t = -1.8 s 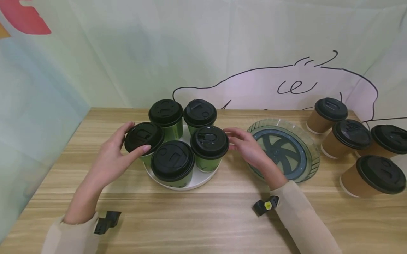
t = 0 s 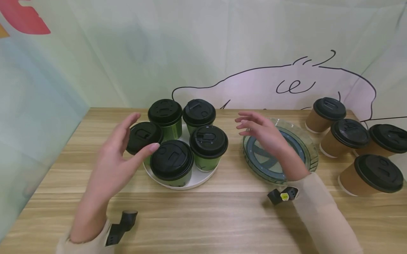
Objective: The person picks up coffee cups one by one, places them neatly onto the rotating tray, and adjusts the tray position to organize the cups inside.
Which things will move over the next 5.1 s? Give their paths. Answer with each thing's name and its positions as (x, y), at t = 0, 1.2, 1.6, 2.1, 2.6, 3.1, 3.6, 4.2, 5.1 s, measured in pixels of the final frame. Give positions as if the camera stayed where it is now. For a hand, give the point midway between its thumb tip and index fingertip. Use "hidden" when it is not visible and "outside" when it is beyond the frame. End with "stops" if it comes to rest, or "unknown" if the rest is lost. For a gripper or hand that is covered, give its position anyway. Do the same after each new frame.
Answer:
left hand: (142, 129) (196, 128) unknown
right hand: (231, 118) (263, 111) (270, 110) (274, 109) (273, 110) (273, 109) (273, 109) (275, 109) (273, 114)

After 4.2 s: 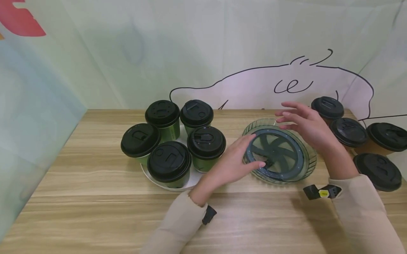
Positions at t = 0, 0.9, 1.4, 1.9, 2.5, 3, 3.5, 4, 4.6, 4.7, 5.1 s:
right hand: (273, 108) (270, 114) (272, 116) (280, 117) (285, 119) (295, 120) (310, 122) (331, 124) (358, 131) (362, 132) (372, 140)

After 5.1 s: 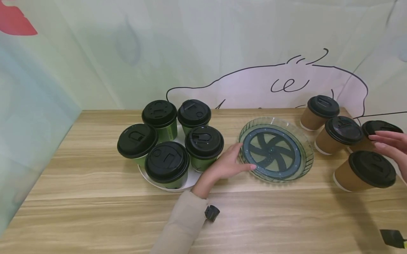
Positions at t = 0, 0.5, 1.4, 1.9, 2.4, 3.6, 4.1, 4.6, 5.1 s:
right hand: (366, 138) (364, 144) (366, 148) (364, 151) (363, 153) (366, 156) (365, 157) stops

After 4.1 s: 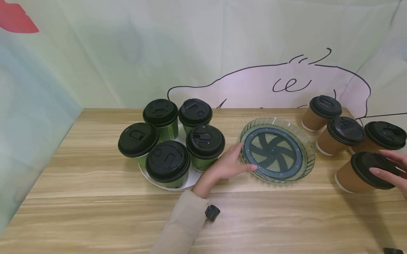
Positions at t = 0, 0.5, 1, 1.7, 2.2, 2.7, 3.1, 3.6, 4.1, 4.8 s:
brown paper coffee cup with black lid: (366, 173) (366, 173) (366, 173) (365, 172) (366, 166) (357, 156) (344, 150) (328, 145) (314, 145) (298, 146)
right hand: (367, 158) (365, 159) (365, 160) (368, 158) (367, 150) (356, 139) (343, 135) (324, 131) (310, 131) (293, 133)

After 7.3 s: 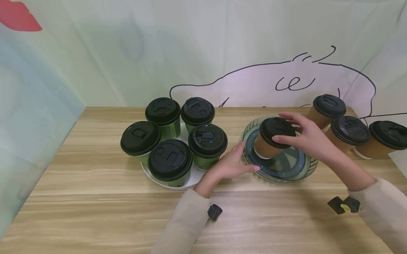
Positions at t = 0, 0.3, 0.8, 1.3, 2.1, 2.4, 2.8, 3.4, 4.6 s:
brown paper coffee cup with black lid: (274, 138) (273, 135) (270, 133) (268, 132) (266, 130) (264, 130) stops
right hand: (268, 126) (267, 123) (264, 121) (262, 120) (259, 118) (257, 119) stops

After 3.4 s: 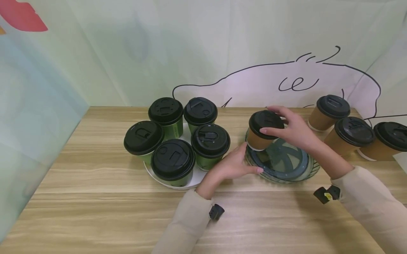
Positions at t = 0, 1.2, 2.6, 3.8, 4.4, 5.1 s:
right hand: (256, 120) (258, 119) (279, 119) (297, 120) (317, 119) (336, 116)

